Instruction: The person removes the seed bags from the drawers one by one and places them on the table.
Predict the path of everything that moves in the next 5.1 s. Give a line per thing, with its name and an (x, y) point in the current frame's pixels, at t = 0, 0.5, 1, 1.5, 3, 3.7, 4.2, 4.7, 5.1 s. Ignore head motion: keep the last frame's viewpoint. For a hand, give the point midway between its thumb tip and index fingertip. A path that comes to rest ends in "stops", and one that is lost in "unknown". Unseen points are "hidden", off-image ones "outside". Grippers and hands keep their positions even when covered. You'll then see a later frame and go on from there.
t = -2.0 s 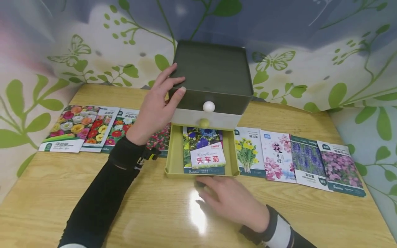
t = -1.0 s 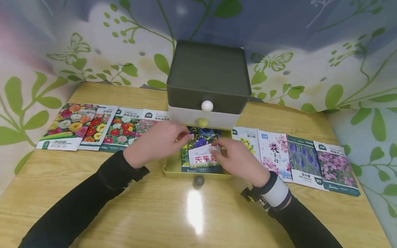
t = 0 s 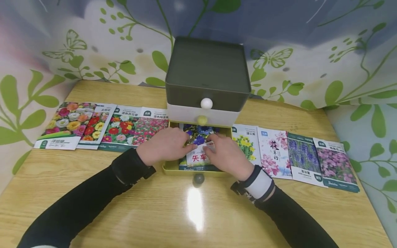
blue cornflower seed packet: (200, 145) (200, 146) (195, 159) (172, 188) (155, 204) stops
yellow sunflower seed packet: (192, 168) (192, 168) (192, 168) (192, 168) (192, 168) (192, 168) (197, 147) stops
left hand: (190, 147) (191, 135) (184, 146) (161, 175) (157, 171) (185, 145) (183, 147) (187, 141) (186, 135)
right hand: (205, 143) (210, 141) (209, 157) (191, 187) (186, 185) (208, 149) (206, 148) (206, 147) (211, 144)

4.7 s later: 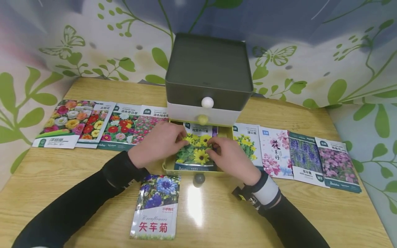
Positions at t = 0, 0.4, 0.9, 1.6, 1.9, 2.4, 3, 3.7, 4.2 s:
yellow sunflower seed packet: (196, 147) (196, 147) (195, 152) (182, 183) (176, 199) (173, 216) (179, 216) (187, 214) (187, 213)
left hand: (187, 141) (187, 134) (185, 139) (175, 164) (169, 181) (165, 200) (167, 202) (177, 201) (177, 184)
right hand: (207, 147) (211, 143) (211, 149) (205, 186) (202, 200) (196, 217) (202, 210) (208, 206) (212, 196)

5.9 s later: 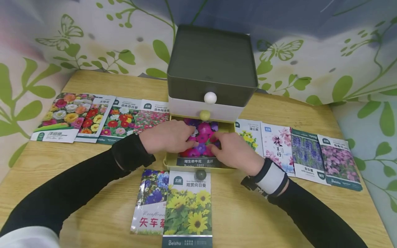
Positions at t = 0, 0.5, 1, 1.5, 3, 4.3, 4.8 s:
pink and purple petunia seed packet: (201, 143) (200, 143) (202, 143) (209, 157) (231, 211) stops
left hand: (195, 141) (194, 142) (190, 137) (195, 149) (214, 207) (203, 159) (193, 141)
right hand: (209, 144) (210, 140) (217, 139) (226, 158) (240, 200) (247, 176) (232, 149)

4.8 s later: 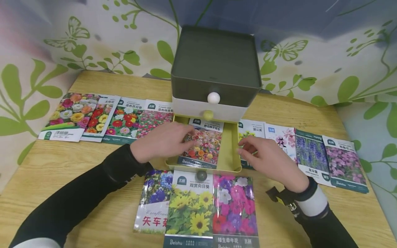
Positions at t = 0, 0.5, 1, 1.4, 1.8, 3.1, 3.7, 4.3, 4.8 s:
mixed wildflower seed packet: (203, 143) (201, 144) (202, 144) (202, 144) (207, 146) (205, 146) (204, 145) (208, 144) (217, 150)
left hand: (197, 141) (196, 139) (197, 139) (197, 135) (195, 129) (197, 138) (197, 132) (197, 128) (202, 140)
right hand: (236, 149) (224, 142) (213, 146) (211, 144) (212, 139) (212, 146) (210, 144) (216, 141) (232, 143)

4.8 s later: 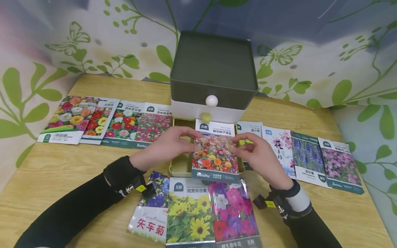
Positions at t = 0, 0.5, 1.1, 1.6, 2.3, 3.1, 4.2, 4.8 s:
mixed wildflower seed packet: (215, 152) (244, 174) (275, 209) (276, 212) (269, 211) (267, 212) (268, 189) (268, 189)
yellow-green plastic drawer: (185, 157) (185, 157) (185, 157) (185, 157) (185, 157) (185, 157) (206, 151) (204, 150)
left hand: (201, 141) (221, 159) (252, 197) (256, 201) (252, 196) (235, 183) (190, 81) (188, 85)
right hand: (230, 144) (255, 162) (284, 193) (285, 197) (280, 196) (258, 188) (208, 183) (202, 181)

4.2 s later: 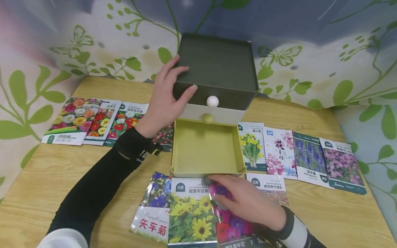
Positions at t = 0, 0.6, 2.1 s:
yellow-green plastic drawer: (207, 152) (206, 151) (205, 134)
right hand: (209, 183) (204, 181) (205, 145)

